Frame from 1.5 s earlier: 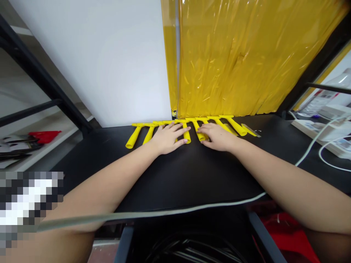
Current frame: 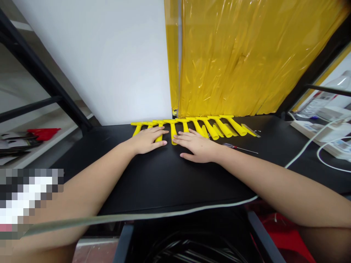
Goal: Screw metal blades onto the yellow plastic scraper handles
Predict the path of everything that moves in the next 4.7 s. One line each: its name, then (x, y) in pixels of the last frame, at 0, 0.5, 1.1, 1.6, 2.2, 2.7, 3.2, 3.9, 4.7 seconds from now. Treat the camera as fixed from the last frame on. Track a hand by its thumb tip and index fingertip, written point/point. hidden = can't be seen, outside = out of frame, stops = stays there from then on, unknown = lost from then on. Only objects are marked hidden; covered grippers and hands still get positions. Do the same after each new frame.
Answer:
yellow plastic scraper handle: (137, 131) (137, 131) (137, 131) (134, 128) (133, 133) (132, 132) (129, 135) stops
yellow plastic scraper handle: (150, 127) (148, 133) (147, 134) stops
left hand: (167, 143)/(167, 132) (156, 133)/(154, 125) unknown
right hand: (181, 156)/(171, 142) (181, 156)/(171, 142) (181, 156)/(171, 143) (181, 155)/(171, 142) (182, 156)/(172, 142) (181, 156)/(172, 142) (191, 141)/(184, 130) (194, 140)/(188, 136) (218, 121)/(214, 121)

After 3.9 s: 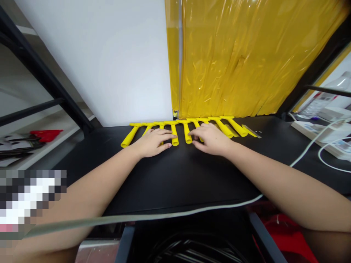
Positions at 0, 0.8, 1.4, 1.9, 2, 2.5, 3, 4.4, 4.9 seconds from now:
yellow plastic scraper handle: (187, 131) (187, 131) (187, 131) (188, 128) (188, 128) (186, 128) (176, 106) (174, 135) (181, 155)
small red screwdriver: (237, 148) (237, 148) hidden hidden hidden hidden hidden hidden (216, 129)
metal scraper blade: hidden hidden hidden hidden hidden hidden hidden (199, 134) (205, 159)
left hand: (172, 144)/(177, 138) (172, 144)/(176, 138) (179, 139)/(182, 134) (195, 142)/(192, 136) (194, 143)/(192, 136) (191, 131)/(189, 128) (172, 101)/(176, 103) (152, 134)/(156, 134) (158, 149)/(162, 148)
right hand: (195, 141)/(189, 136) (218, 122)/(214, 122) (206, 135)/(201, 131) (203, 138)/(199, 134) stops

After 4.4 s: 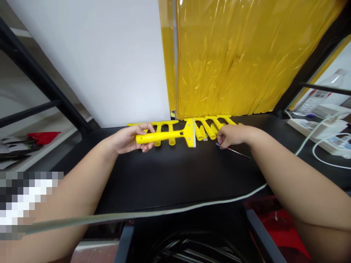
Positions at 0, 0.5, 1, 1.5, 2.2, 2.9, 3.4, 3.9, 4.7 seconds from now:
yellow plastic scraper handle: (169, 135) (175, 154) (176, 159) (180, 159) (180, 158) (181, 159) (181, 159) (181, 160) (183, 161)
small red screwdriver: hidden (210, 127) (204, 131) (194, 137) (193, 138) (193, 137) (193, 138) (191, 141) (195, 141)
metal scraper blade: (195, 133) (201, 158) (197, 162) (197, 159) (198, 158) (199, 159) (199, 159) (200, 161) (201, 162)
left hand: (148, 134)/(153, 134) (154, 149)/(159, 147) (159, 164)/(162, 156) (180, 163)/(183, 158) (181, 164)/(183, 159) (183, 164)/(184, 160) (182, 165)/(184, 159) (182, 166)/(184, 160) (183, 166)/(186, 162)

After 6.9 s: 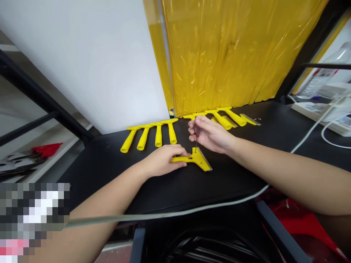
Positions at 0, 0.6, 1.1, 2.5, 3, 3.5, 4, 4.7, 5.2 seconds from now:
small red screwdriver: (197, 137) (197, 136) (197, 138) (198, 140) (202, 134) (200, 146) (200, 146) (202, 151) (202, 151)
right hand: (194, 119)/(198, 125) (194, 118)/(197, 127) (193, 116)/(199, 127) (194, 118)/(196, 131) (200, 108)/(202, 122) (195, 124)/(201, 132) (197, 127)/(201, 134) (200, 157)/(209, 144) (201, 155)/(211, 144)

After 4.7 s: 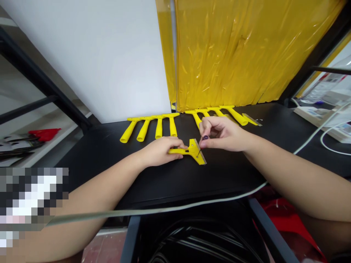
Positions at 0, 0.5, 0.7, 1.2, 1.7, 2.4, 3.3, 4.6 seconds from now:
right hand: (200, 150)/(210, 139) (201, 149)/(211, 139) (201, 146)/(203, 143) (197, 128)/(199, 132) (197, 124)/(200, 132) (196, 119)/(195, 135) (196, 126)/(193, 144) (198, 123)/(194, 142)

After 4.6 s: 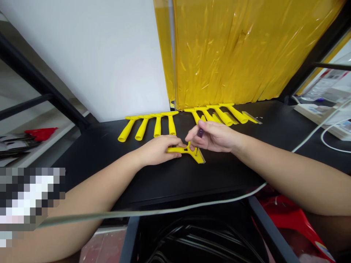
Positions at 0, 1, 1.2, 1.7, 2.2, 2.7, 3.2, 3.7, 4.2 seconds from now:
yellow plastic scraper handle: (181, 150) (180, 146) (180, 147) (179, 147) (180, 147) (180, 147) (176, 143) stops
small red screwdriver: (199, 140) (204, 135) (204, 136) (204, 137) (204, 134) (202, 133) (204, 135) (202, 134) (204, 131)
left hand: (182, 156)/(186, 151) (181, 151)/(184, 145) (181, 151)/(185, 145) (181, 151)/(185, 145) (182, 151)/(186, 146) (180, 150)/(185, 145) (175, 146)/(178, 141) (178, 143)/(179, 138) (177, 142)/(178, 137)
right hand: (197, 121)/(193, 140) (197, 145)/(197, 137) (197, 148)/(196, 139) (200, 146)/(200, 142) (192, 142)/(192, 133) (192, 137)/(192, 136) (195, 141)/(197, 141) (191, 145)/(191, 131) (194, 137)/(194, 135)

